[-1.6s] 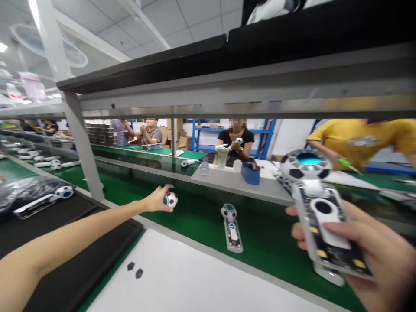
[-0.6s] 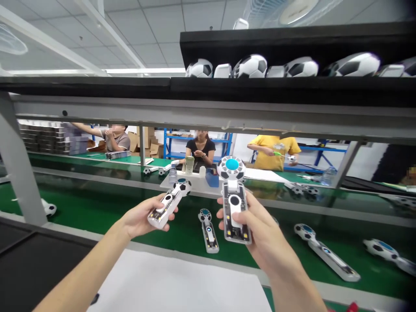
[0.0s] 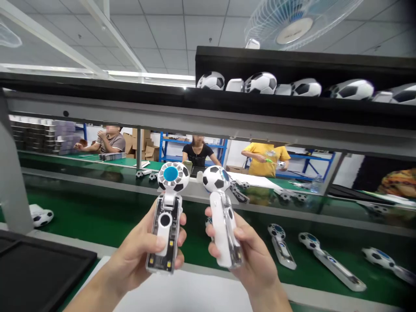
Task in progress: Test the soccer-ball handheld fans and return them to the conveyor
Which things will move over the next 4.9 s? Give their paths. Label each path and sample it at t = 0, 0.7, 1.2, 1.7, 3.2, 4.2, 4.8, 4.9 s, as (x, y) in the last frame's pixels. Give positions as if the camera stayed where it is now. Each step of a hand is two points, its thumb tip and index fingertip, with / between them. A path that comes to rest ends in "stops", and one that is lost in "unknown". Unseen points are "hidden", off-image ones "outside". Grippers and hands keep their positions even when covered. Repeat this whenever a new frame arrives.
soccer-ball handheld fan: (222, 217) (193, 215) (198, 216) (195, 218) hidden (203, 238) stops
soccer-ball handheld fan: (167, 217) (167, 215) (168, 216) (168, 217) (120, 242) (138, 235) stops
soccer-ball handheld fan: (40, 215) (40, 215) (40, 215) (40, 215) (40, 215) (40, 215) (129, 216) (137, 226)
left hand: (169, 237)/(177, 205) (175, 245)/(180, 211) (179, 237)/(180, 211) (177, 237)/(180, 211) (150, 212)/(144, 213) (135, 218)/(130, 211) (135, 199)/(139, 198) (140, 203)/(148, 201)
right hand: (231, 225)/(212, 210) (198, 239)/(209, 196) (201, 233)/(208, 197) (200, 234)/(205, 199) unknown

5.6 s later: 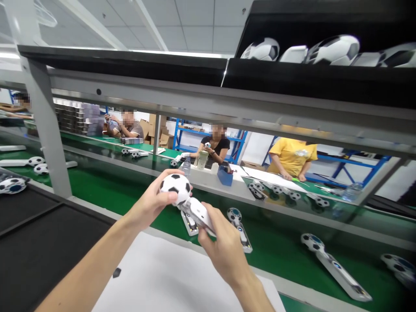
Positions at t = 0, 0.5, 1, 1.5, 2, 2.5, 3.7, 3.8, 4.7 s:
soccer-ball handheld fan: (188, 204) (190, 213) (193, 215) (201, 207) (199, 210) (183, 193) (212, 216) (206, 221) (196, 225)
left hand: (182, 195)/(186, 178) (204, 202)/(201, 204) (202, 212)/(203, 201) (203, 203)/(208, 190) (205, 208)/(207, 197) (190, 191)/(187, 187) (214, 232)/(212, 211) (210, 216)/(208, 212) (194, 205)/(215, 210)
right hand: (204, 225)/(199, 205) (192, 227)/(189, 207) (197, 232)/(196, 203) (204, 228)/(204, 202) (201, 227)/(202, 200) (220, 209)/(220, 197) (206, 230)/(204, 215) (204, 222)/(202, 214) (241, 207)/(225, 211)

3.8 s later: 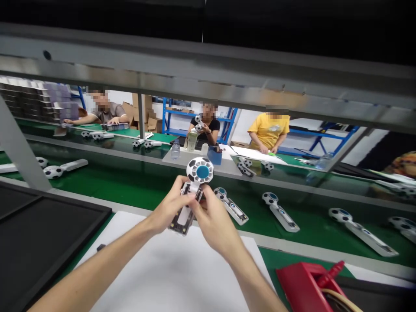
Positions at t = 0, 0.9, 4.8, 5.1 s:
soccer-ball handheld fan: (191, 196) (182, 201) (194, 196) (194, 196)
soccer-ball handheld fan: (65, 168) (65, 168) hidden (221, 176)
soccer-ball handheld fan: (23, 166) (23, 166) (86, 171) (120, 156)
left hand: (195, 191)/(193, 188) (178, 182)/(199, 185) (103, 169)/(103, 170) (137, 168)/(142, 166)
right hand: (189, 198)/(188, 191) (224, 178)/(211, 185) unknown

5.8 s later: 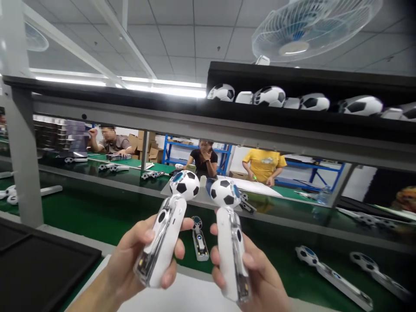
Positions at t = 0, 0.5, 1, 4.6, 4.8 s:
soccer-ball handheld fan: (229, 236) (215, 237) (215, 232) (199, 243) (200, 243)
soccer-ball handheld fan: (168, 227) (172, 233) (177, 231) hidden hidden
left hand: (158, 235)/(185, 222) (178, 260)/(185, 227) (185, 265)/(187, 223) unknown
right hand: (242, 248)/(219, 229) (210, 262)/(214, 218) (208, 255)/(215, 213) (191, 229)/(194, 222) (191, 229)/(194, 222)

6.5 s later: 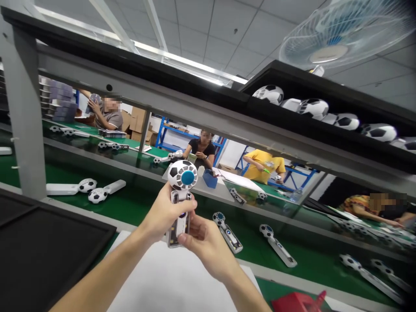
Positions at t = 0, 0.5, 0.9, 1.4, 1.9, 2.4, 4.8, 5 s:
soccer-ball handheld fan: (181, 202) (177, 206) (177, 204) (184, 206) (186, 204) (206, 207) (279, 235) (279, 235)
soccer-ball handheld fan: (106, 192) (106, 192) (106, 192) (106, 192) (106, 192) (106, 192) (245, 204) (250, 203)
left hand: (198, 202)/(189, 195) (196, 198)/(189, 202) (194, 197)/(186, 199) (199, 198)/(190, 199) (194, 194)/(188, 193) (165, 200)/(161, 195) unknown
right hand: (176, 234)/(173, 225) (174, 241)/(170, 233) (174, 235)/(171, 233) (179, 231)/(176, 226) (191, 213)/(180, 219) (204, 211)/(201, 215) (233, 207)/(230, 209) (236, 207)/(231, 211)

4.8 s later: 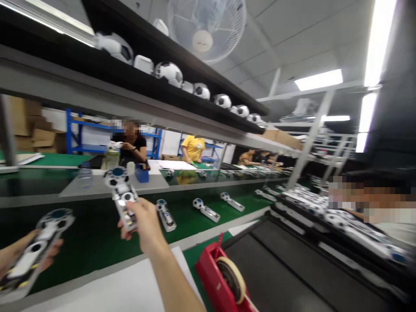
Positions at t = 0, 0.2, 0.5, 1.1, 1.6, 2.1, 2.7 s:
soccer-ball handheld fan: (122, 198) (125, 196) (122, 197) (118, 202) (116, 206) (113, 207) (118, 197)
soccer-ball handheld fan: hidden hidden (24, 253) hidden hidden hidden outside
right hand: (126, 203)/(127, 206) (130, 202)/(128, 207) (128, 203)/(123, 207) (113, 218)/(114, 203) (107, 223)/(111, 197) (105, 225)/(110, 197) (107, 221)/(123, 190)

